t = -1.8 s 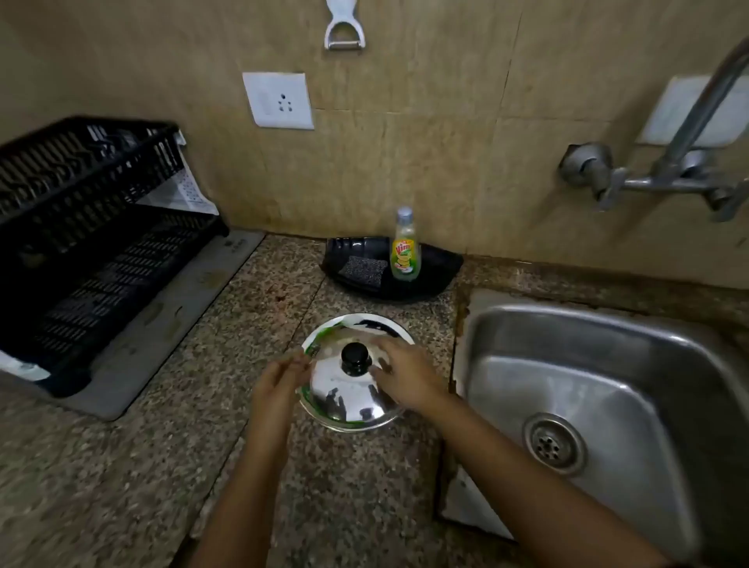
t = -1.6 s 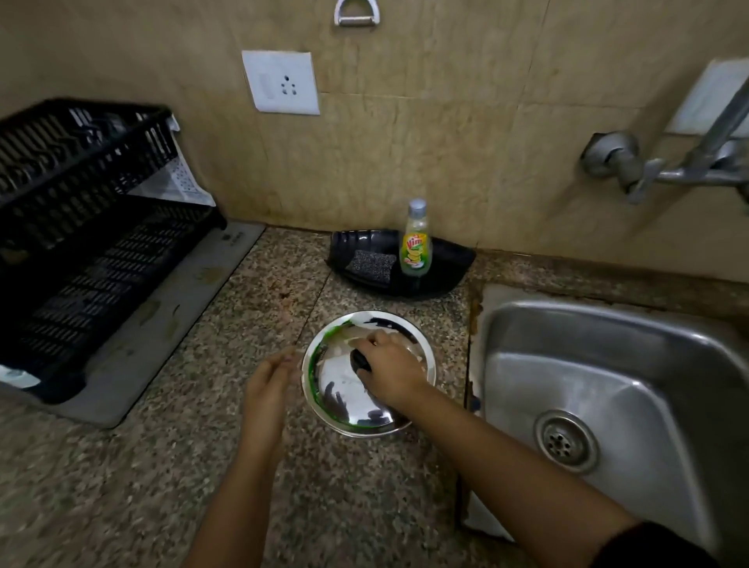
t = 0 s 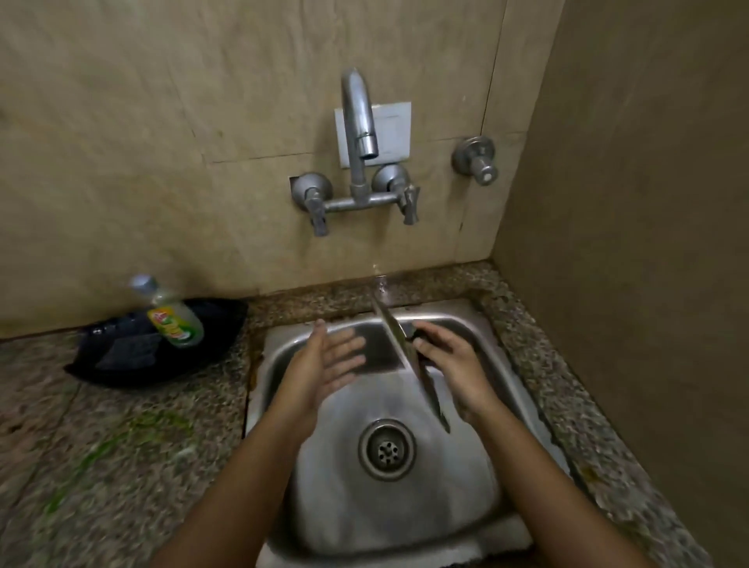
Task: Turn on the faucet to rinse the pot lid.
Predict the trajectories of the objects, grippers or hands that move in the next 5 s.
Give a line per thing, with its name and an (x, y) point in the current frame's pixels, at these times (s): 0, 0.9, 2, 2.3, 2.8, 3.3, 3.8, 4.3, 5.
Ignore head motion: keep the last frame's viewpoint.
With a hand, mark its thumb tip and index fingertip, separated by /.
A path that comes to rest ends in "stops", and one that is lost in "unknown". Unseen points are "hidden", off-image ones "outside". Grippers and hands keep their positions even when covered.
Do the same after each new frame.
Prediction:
steel pot lid with black knob: (412, 363) (375, 345) (377, 340) (379, 339) (385, 323) (382, 315) (364, 317) (354, 303) (376, 332)
left hand: (323, 320)/(356, 329) (310, 319)/(324, 322) (312, 310)/(331, 320) (311, 309)/(330, 316) (315, 303)/(342, 313) (316, 300)/(339, 308) (303, 297)/(315, 304) (290, 293)/(304, 298) (319, 290)/(331, 298)
right hand: (415, 343)/(410, 326) (397, 191)/(404, 215) (347, 292)/(360, 262) (353, 295)/(376, 260) (343, 384)/(328, 354) (347, 365)/(326, 335) (395, 294)/(386, 266) (386, 372)/(361, 340) (349, 273)/(344, 267)

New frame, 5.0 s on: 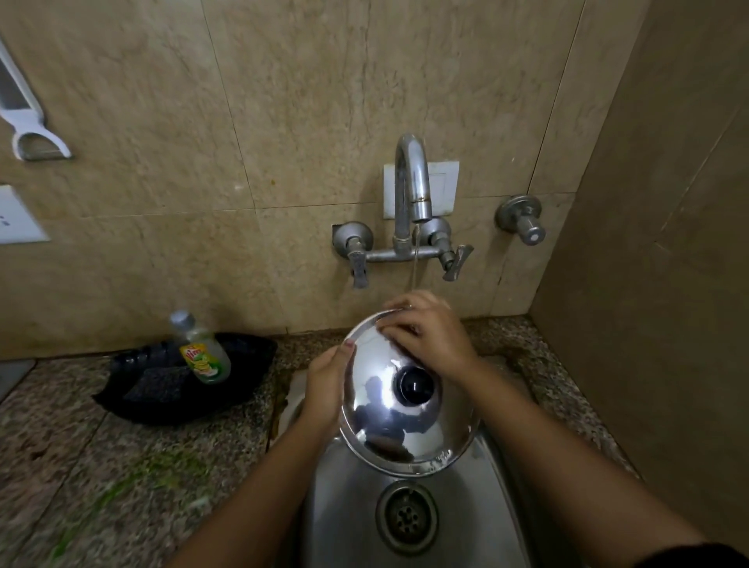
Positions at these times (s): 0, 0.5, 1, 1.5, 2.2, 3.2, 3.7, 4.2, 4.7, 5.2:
steel pot lid with black knob: (410, 392) (403, 357) (405, 388) (381, 369) (382, 365) (373, 387) (395, 378) (404, 385) (378, 392) (392, 412)
left hand: (353, 342)/(364, 351) (337, 329)/(354, 338) (360, 321)/(367, 344) (317, 329)/(332, 341) (312, 334)/(331, 343) (307, 342)/(323, 362) (326, 329)/(341, 349) (338, 331)/(353, 353) (316, 349)/(326, 365) (320, 378)/(341, 394)
right hand: (385, 327)/(381, 320) (420, 290)/(417, 279) (403, 311)/(400, 300) (437, 340)/(435, 319) (379, 448)/(355, 407) (456, 313)/(455, 293) (463, 243)/(443, 265) (399, 337)/(373, 322) (423, 444)/(409, 397) (400, 350)/(390, 338)

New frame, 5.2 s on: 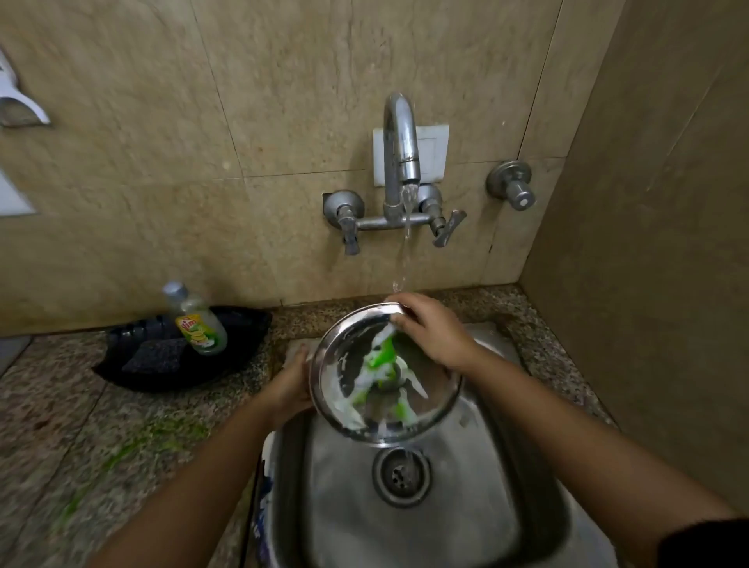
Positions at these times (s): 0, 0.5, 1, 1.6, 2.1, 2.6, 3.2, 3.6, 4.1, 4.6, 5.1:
steel pot lid with black knob: (385, 374) (395, 374) (408, 359) (419, 352) (411, 356) (413, 359) (402, 358) (413, 369) (397, 378) (405, 361) (400, 350)
left hand: (315, 344)/(336, 360) (326, 342)/(348, 354) (335, 328)/(363, 344) (340, 317)/(370, 332) (335, 324)/(364, 342) (334, 327)/(362, 345) (327, 331)/(355, 345) (342, 337)/(364, 353) (366, 339)/(369, 338) (380, 314)/(380, 310) (369, 306)/(372, 303)
right hand: (392, 313)/(382, 303) (352, 351)/(359, 310) (362, 346)/(369, 303) (355, 347)/(351, 303) (360, 338)/(364, 296) (358, 339)/(361, 298) (351, 381)/(339, 338) (380, 334)/(381, 298) (344, 322)/(346, 323) (366, 297)/(354, 286) (394, 273)/(383, 268)

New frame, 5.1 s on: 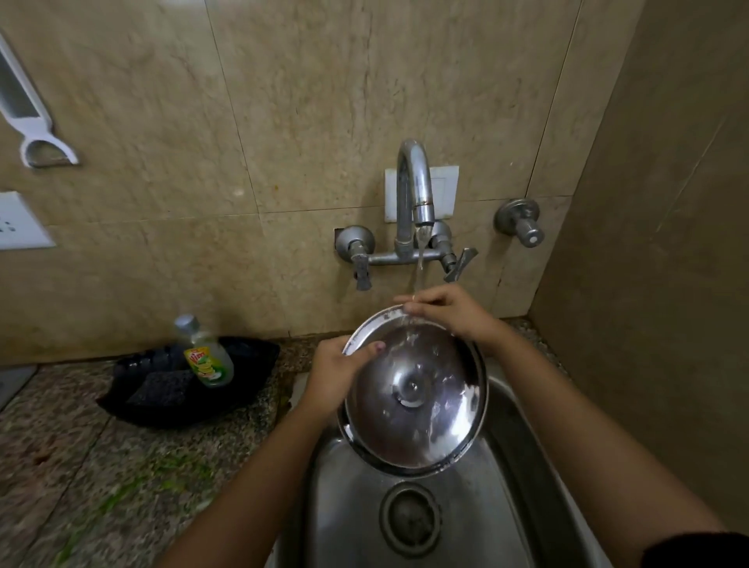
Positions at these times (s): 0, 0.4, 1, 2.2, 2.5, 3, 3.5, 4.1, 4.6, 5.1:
steel pot lid with black knob: (412, 389) (417, 390) (409, 396) (407, 395) (410, 389) (406, 384) (410, 397) (424, 387) (402, 387) (394, 380)
left hand: (381, 343)/(383, 340) (382, 345)/(383, 343) (386, 345)/(385, 349) (406, 342)/(396, 349) (391, 335)/(392, 335) (383, 335)/(384, 337) (380, 336)/(385, 344) (348, 337)/(369, 348) (332, 350)/(356, 367) (326, 346)/(345, 364)
right hand: (406, 310)/(395, 304) (394, 311)/(384, 311) (414, 316)/(409, 311) (397, 329)/(396, 321) (402, 317)/(399, 306) (403, 312)/(397, 300) (397, 315)/(395, 310) (388, 320)/(393, 293) (415, 354)/(431, 313) (420, 438)/(391, 408)

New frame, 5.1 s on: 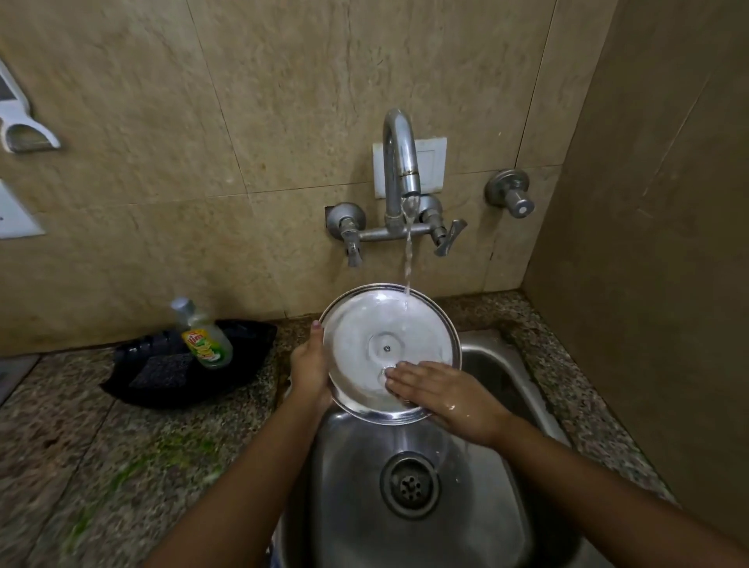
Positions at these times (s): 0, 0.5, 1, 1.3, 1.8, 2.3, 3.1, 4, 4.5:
steel pot lid with black knob: (389, 353) (399, 348) (413, 372) (406, 361) (404, 350) (403, 362) (370, 346) (399, 313) (382, 373)
left hand: (321, 323)/(340, 340) (334, 323)/(357, 333) (372, 314)/(380, 327) (354, 316)/(366, 321) (356, 311)/(365, 320) (368, 309)/(376, 320) (314, 310)/(326, 327) (344, 309)/(353, 312) (323, 348)/(332, 357)
right hand: (415, 406)/(386, 379) (433, 295)/(430, 312) (377, 298)/(377, 299) (413, 282)/(416, 298) (416, 273)/(411, 275) (384, 285)/(397, 296) (403, 281)/(403, 295) (456, 287)/(453, 287) (454, 385)/(436, 332)

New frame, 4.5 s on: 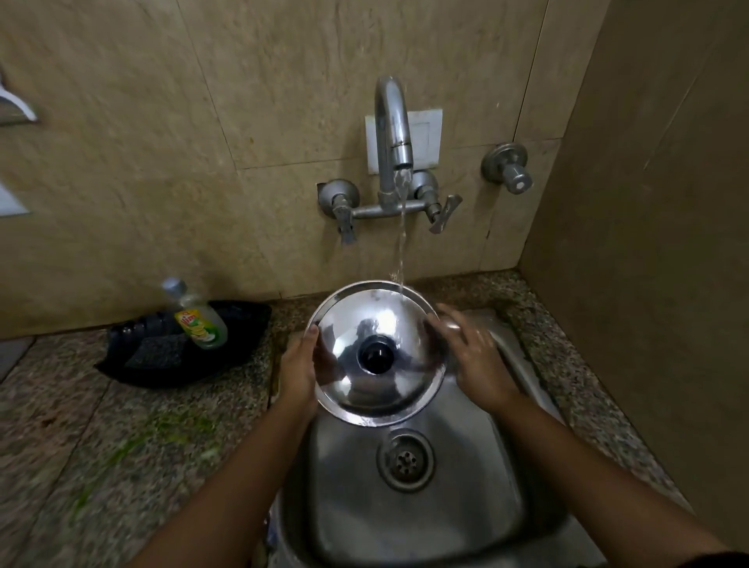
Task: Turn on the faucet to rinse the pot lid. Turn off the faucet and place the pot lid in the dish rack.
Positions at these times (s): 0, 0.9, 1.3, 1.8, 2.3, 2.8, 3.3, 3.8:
steel pot lid with black knob: (377, 353) (392, 346) (437, 322) (373, 333) (392, 321) (415, 311) (366, 329) (366, 315)
left hand: (317, 328)/(326, 336) (326, 325)/(349, 326) (381, 292)/(394, 296) (319, 315)/(341, 326) (322, 307)/(354, 319) (352, 275)/(362, 293) (299, 288)/(311, 317) (279, 297)/(302, 297)
right hand: (449, 363)/(430, 311) (413, 304)/(414, 291) (461, 280)/(466, 273) (434, 352)/(413, 334) (430, 277)/(425, 286) (464, 280)/(460, 285) (433, 223)/(445, 204) (436, 296)/(423, 296)

